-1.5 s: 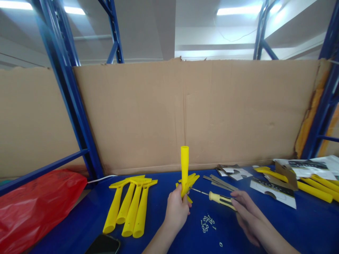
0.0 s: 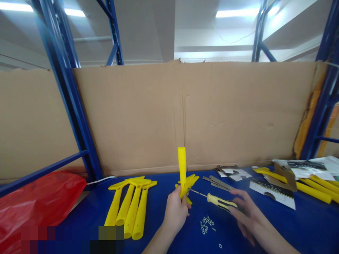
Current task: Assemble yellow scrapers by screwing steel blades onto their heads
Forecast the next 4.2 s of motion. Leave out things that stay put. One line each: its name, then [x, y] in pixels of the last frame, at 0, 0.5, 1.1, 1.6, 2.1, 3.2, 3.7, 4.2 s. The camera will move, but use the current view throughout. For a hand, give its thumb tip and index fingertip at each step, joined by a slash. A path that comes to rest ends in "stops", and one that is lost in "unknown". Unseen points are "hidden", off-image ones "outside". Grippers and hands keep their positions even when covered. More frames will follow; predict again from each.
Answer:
right hand: [227, 199]/[229, 192] [228, 205]/[232, 191] [229, 196]/[229, 189] [231, 194]/[228, 188] [231, 193]/[232, 186] [229, 200]/[232, 186] stops

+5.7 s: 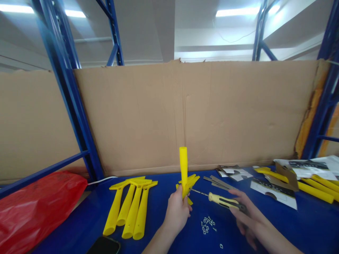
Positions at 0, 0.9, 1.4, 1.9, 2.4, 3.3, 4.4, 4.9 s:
yellow scraper with fitted blade: [184, 173] [186, 173] [186, 173] [184, 173] [185, 173] [184, 173] [179, 171] [192, 169]
left hand: [185, 196]/[190, 193] [186, 197]/[190, 193] [185, 196]/[190, 192] [185, 197]/[189, 192] [187, 196]/[190, 193] [186, 197]/[190, 193] [186, 189]/[183, 188] [189, 184]/[186, 184]
right hand: [228, 202]/[227, 189] [229, 196]/[225, 197] [229, 199]/[228, 205] [224, 208]/[227, 208] [227, 203]/[228, 206] [226, 206]/[229, 195] [231, 202]/[227, 206] [231, 207]/[227, 210]

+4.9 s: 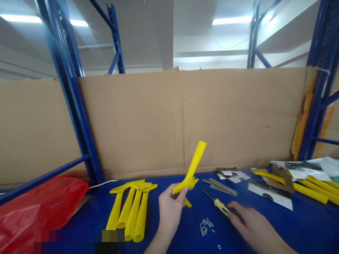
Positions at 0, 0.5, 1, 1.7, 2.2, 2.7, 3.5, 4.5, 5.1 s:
yellow scraper with fitted blade: [191, 171] [182, 180] [214, 198] [250, 171] [250, 193] [252, 193] [255, 195] [258, 196] [258, 196]
yellow scraper handle: [142, 211] [142, 211] [142, 211] [147, 188] [148, 187] [157, 197] [176, 220] [177, 218] [180, 218]
left hand: [188, 186]/[185, 186] [161, 174]/[163, 178] [184, 178]/[190, 186] [152, 191]/[152, 190] [143, 195]/[146, 192] unknown
right hand: [229, 209]/[226, 212] [228, 204]/[224, 198] [229, 217]/[220, 199] [254, 183]/[254, 175] [254, 194]/[252, 192] [253, 193]/[251, 186] [246, 188]/[243, 184] [234, 190]/[227, 182] [229, 182]/[230, 187]

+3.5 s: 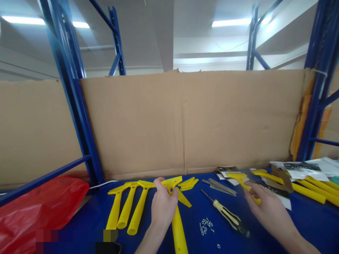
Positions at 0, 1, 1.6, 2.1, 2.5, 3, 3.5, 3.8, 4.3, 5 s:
yellow scraper handle: [176, 220] [177, 218] [180, 218] [182, 218] [184, 218] [186, 218] [188, 218] [192, 220] [197, 219] [201, 220]
steel blade: hidden [225, 186] [224, 180] [228, 181] [217, 184] [232, 171] [217, 178] [206, 186] [202, 188] [201, 189]
left hand: [174, 187]/[165, 179] [177, 185]/[184, 200] [179, 187]/[178, 188] [182, 187]/[179, 189] [184, 186]/[178, 189] [185, 187]/[178, 189] [195, 193]/[183, 188] [203, 199]/[194, 192] [207, 205]/[198, 195] [214, 212]/[203, 198]
right hand: [245, 188]/[242, 184] [233, 190]/[226, 182] [229, 182]/[229, 187] [229, 179]/[229, 181] [222, 186]/[218, 177] [234, 177]/[233, 176] [223, 179]/[225, 184] [212, 183]/[215, 189] [207, 186]/[209, 192] [206, 187]/[206, 192]

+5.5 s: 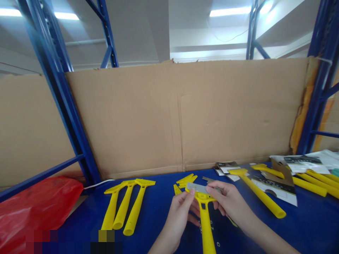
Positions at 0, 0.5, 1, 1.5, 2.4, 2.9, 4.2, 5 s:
yellow scraper handle: [206, 222] [207, 222] [206, 223] [206, 224] [211, 220] [215, 219] [215, 218] [211, 223]
yellow clamp plate: [177, 190] [177, 190] [177, 190] [177, 190] [177, 190] [183, 197] [172, 198] [178, 179]
left hand: [195, 187]/[201, 204] [198, 189]/[204, 204] [201, 190]/[205, 201] [194, 186]/[196, 194] [192, 180]/[192, 186] [176, 189]/[179, 190] [188, 207]/[188, 207] [175, 176]/[169, 177]
right hand: [205, 185]/[204, 190] [203, 183]/[205, 196] [201, 188]/[202, 199] [198, 187]/[200, 194] [197, 184]/[196, 202] [201, 188]/[201, 205] [203, 188]/[201, 206] [197, 209]/[197, 209]

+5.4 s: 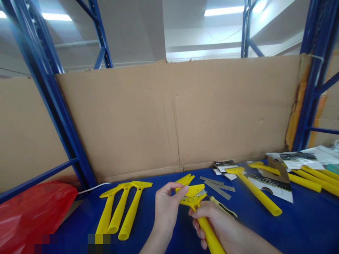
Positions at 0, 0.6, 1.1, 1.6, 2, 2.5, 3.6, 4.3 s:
yellow scraper handle: [206, 226] [205, 227] [205, 227] [205, 227] [205, 226] [207, 222] [214, 219] [212, 223]
steel blade: [199, 193] [192, 193] [186, 193] [188, 193] [194, 191] [194, 188] hidden hidden
yellow clamp plate: [191, 190] [192, 195] [192, 197] [192, 198] [194, 197] [195, 195] [203, 186] [198, 189]
small screw: hidden hidden hidden hidden hidden hidden [200, 228] [184, 189]
left hand: [188, 186]/[184, 187] [187, 187]/[184, 192] [187, 192]/[187, 189] [190, 199]/[191, 193] [189, 195]/[193, 194] [187, 187]/[187, 188] [200, 230]/[203, 230] [184, 189]/[186, 194]
right hand: [193, 213]/[193, 213] [194, 216]/[192, 213] [194, 216]/[192, 213] [193, 213]/[191, 213] [195, 200]/[190, 214] [196, 196]/[193, 208] [203, 189]/[200, 195] [199, 191]/[196, 202]

